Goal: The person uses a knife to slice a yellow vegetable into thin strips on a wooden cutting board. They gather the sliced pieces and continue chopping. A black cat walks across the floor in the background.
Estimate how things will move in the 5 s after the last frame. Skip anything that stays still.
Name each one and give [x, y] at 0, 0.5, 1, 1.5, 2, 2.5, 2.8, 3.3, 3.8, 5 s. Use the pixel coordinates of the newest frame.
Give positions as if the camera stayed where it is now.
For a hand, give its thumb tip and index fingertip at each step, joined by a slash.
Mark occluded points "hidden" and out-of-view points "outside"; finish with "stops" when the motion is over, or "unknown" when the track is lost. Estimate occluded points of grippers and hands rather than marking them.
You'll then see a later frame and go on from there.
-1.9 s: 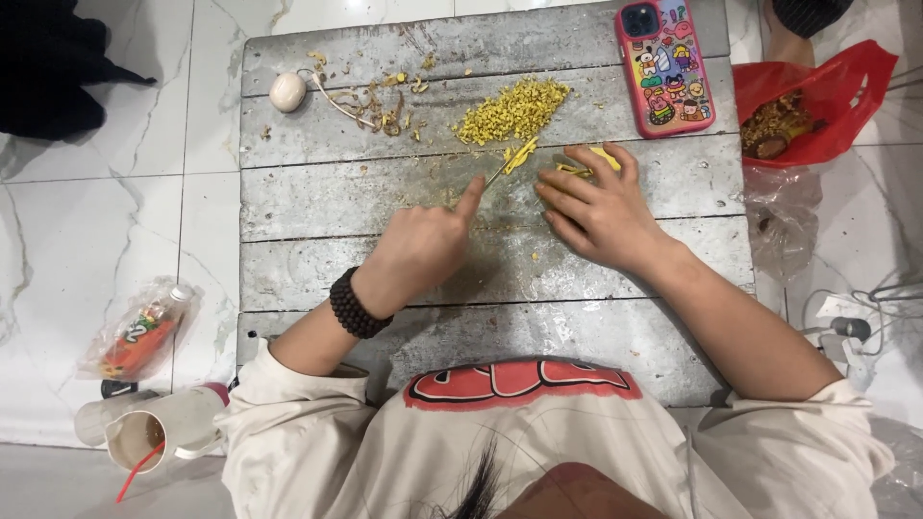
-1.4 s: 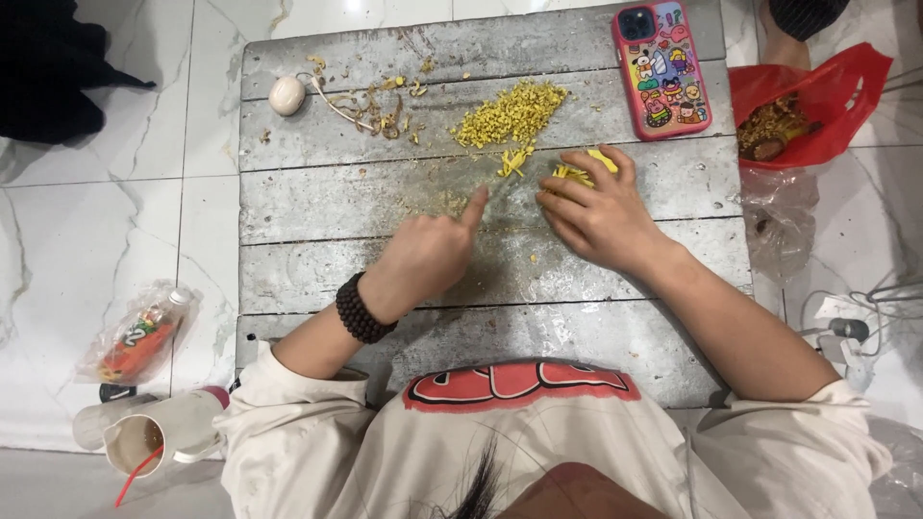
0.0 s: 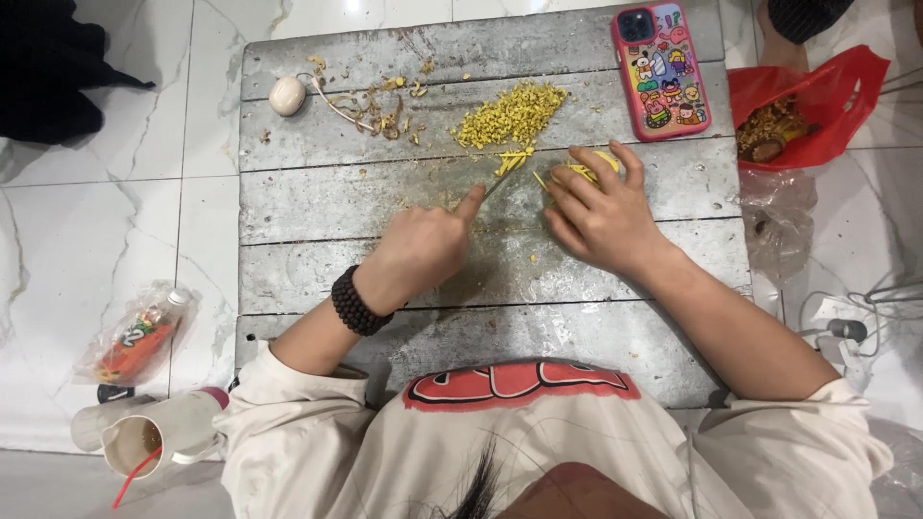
small knife with yellow handle: [493, 186] [498, 193] [498, 191] [508, 185] [507, 182] [506, 187] [505, 187] [507, 191] [515, 198] [524, 199]
left hand: [445, 224]/[477, 189] [451, 228]/[484, 190] [449, 229]/[487, 188] [454, 226]/[490, 184] [456, 225]/[490, 183] [460, 231]/[494, 185] [463, 232]/[495, 187] [459, 235]/[493, 191] [465, 246]/[499, 202] [478, 241]/[510, 195]
right hand: [544, 206]/[546, 185] [541, 211]/[542, 189] [537, 215]/[537, 186] [533, 226]/[531, 187] [536, 225]/[536, 181] [533, 225]/[535, 177] [534, 225]/[536, 177] [536, 220]/[539, 178] [537, 222]/[539, 190] [553, 200]/[551, 178]

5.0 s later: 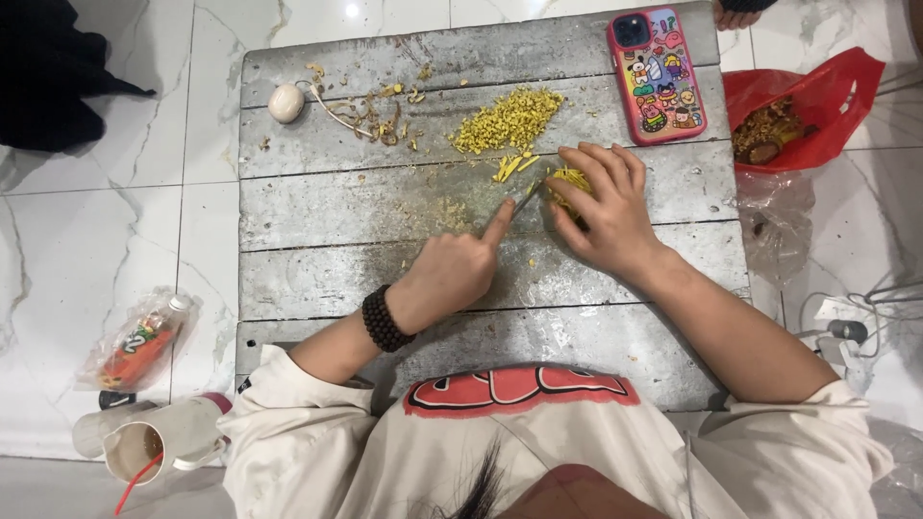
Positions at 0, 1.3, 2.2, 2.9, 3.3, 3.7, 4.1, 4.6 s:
small knife with yellow handle: [521, 203] [473, 195] [409, 121] [316, 57] [325, 74] [311, 45] [265, 64] [265, 73]
white egg-shaped bulb: [286, 102] [286, 102] [286, 102] [282, 82] [280, 68] [280, 67] [266, 74] [266, 74]
left hand: [476, 245]/[507, 199] [469, 211]/[472, 168] [403, 155]/[400, 126] [305, 114]/[297, 99] [303, 122]/[300, 98] [291, 81]/[293, 70] [261, 115]/[247, 96] [260, 125]/[244, 101]
right hand: [550, 203]/[548, 181] [575, 191]/[585, 194] [604, 172]/[610, 168] [609, 153]/[616, 151] [660, 123]/[688, 98] [665, 137]/[701, 104] [686, 120]/[712, 101] [692, 125]/[737, 97]

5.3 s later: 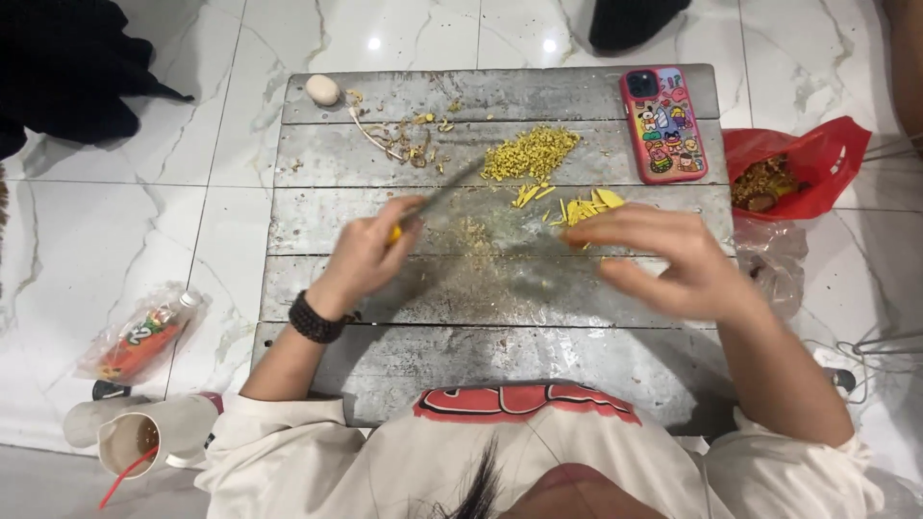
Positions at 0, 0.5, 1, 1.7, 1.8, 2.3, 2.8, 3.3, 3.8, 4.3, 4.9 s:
small knife with yellow handle: [437, 195] [450, 213] [454, 215] [454, 211] [456, 213] [523, 265] [512, 218] [504, 225] [524, 236] [529, 231] [529, 227]
left hand: [414, 222]/[422, 202] [431, 245]/[435, 218] [433, 244]/[435, 222] [431, 246]/[433, 218] [432, 246]/[435, 218] [488, 279]/[502, 240] [480, 252]/[486, 221] [480, 256]/[502, 215] [477, 275]/[521, 236] [484, 272]/[520, 232] [485, 274]/[523, 232]

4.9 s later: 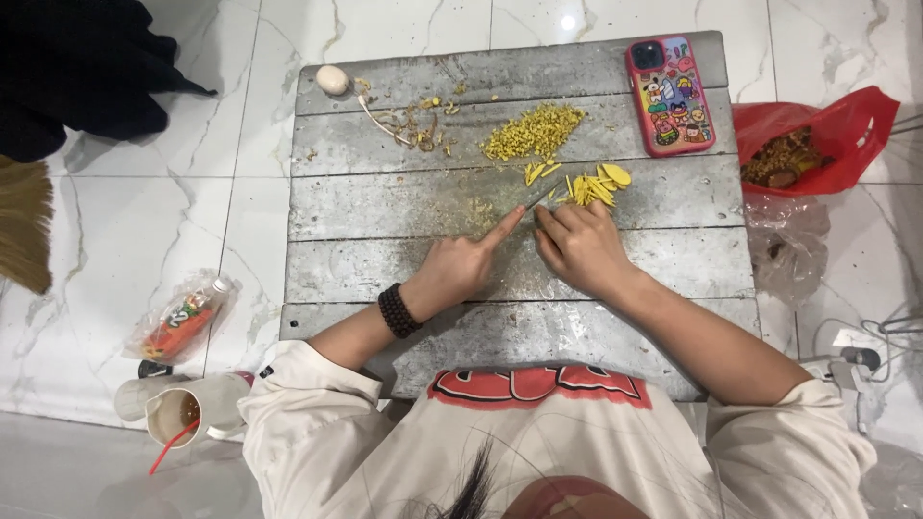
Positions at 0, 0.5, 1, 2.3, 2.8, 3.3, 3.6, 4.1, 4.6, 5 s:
left hand: [489, 253]/[526, 210] [491, 250]/[524, 209] [489, 243]/[520, 203] [479, 256]/[517, 212] [480, 250]/[521, 211] [476, 250]/[518, 208] [476, 248]/[518, 208] [477, 244]/[519, 208] [475, 246]/[514, 204] [474, 246]/[508, 204]
right hand: [539, 231]/[536, 213] [542, 222]/[541, 217] [543, 213]/[539, 210] [541, 217]/[537, 211] [538, 219]/[536, 214] [536, 219]/[535, 212] stops

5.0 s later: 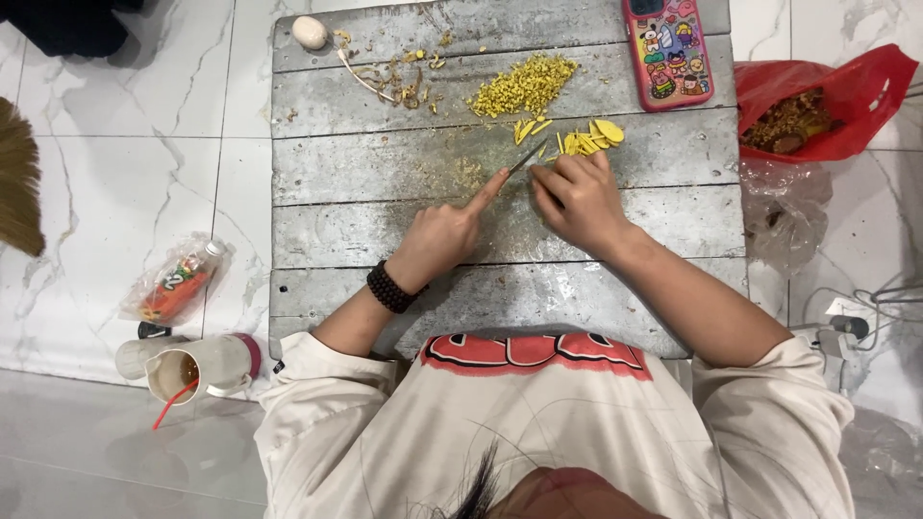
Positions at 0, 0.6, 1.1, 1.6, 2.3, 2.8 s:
small knife with yellow handle: [521, 161] [498, 159] [520, 173] [512, 156] [530, 150] [509, 153]
small bunch of yellow vegetable strips: [529, 130] [529, 130] [542, 144] [561, 136] stops
left hand: [470, 215]/[505, 170] [459, 213]/[481, 165] [466, 224]/[500, 177] [475, 219]/[497, 169] [481, 203]/[513, 155] [473, 194]/[493, 150]
right hand: [531, 182]/[529, 173] [525, 192]/[527, 167] [552, 171]/[543, 166] [548, 187]/[552, 153] [561, 176]/[573, 171] [723, 114]/[769, 68]

